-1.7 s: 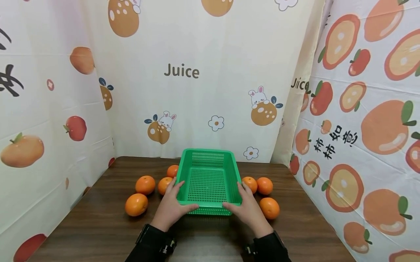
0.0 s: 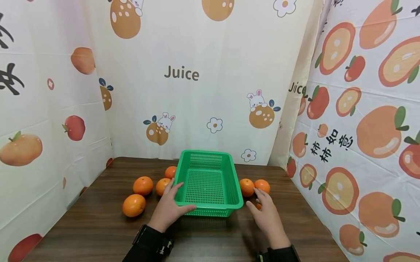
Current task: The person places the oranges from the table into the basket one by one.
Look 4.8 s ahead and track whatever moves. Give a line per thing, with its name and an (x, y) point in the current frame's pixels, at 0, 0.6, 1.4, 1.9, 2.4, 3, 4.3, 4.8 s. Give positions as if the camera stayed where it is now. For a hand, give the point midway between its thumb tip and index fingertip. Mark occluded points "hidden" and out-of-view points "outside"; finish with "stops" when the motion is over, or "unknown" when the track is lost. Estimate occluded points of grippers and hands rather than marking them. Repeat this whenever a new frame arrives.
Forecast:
right hand: (251, 196) (256, 197) (258, 204) (258, 206) (253, 214) (254, 216) (252, 220) (253, 220)

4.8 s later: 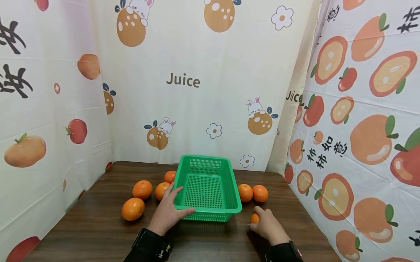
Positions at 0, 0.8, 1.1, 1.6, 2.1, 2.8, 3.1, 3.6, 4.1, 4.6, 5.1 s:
right hand: (251, 223) (251, 223) (251, 224) (251, 224) (252, 224) (252, 223) (252, 223) (252, 223) (253, 223) (253, 220) (254, 213)

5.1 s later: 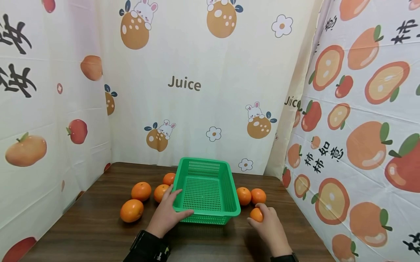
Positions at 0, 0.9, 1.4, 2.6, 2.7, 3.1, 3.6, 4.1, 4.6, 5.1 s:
orange: (259, 217) (261, 210) (263, 207) (257, 205) (256, 204) (252, 201) (245, 197) (239, 196) (233, 196) (232, 197)
right hand: (253, 215) (256, 206) (260, 204) (255, 200) (254, 199) (250, 198) (240, 195) (232, 193) (226, 194) (226, 194)

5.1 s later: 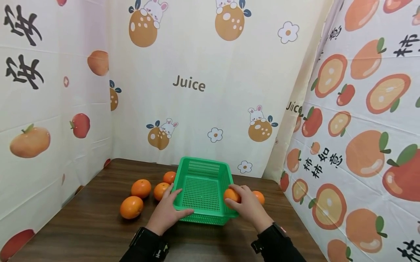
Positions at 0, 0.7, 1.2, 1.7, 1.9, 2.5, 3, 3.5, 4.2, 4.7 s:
orange: (232, 198) (224, 201) (221, 200) (220, 200) (218, 200) (218, 203) (216, 205) stops
right hand: (227, 194) (218, 201) (215, 203) (213, 202) (212, 203) (211, 205) (211, 208) stops

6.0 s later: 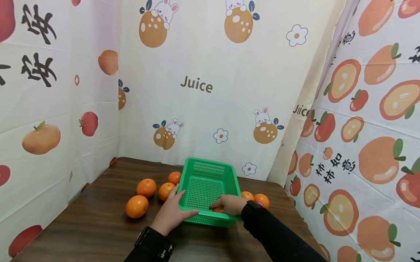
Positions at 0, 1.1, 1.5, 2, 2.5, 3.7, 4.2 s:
right hand: (213, 213) (213, 209) (216, 207) (222, 202) (231, 199) (245, 206) (252, 216)

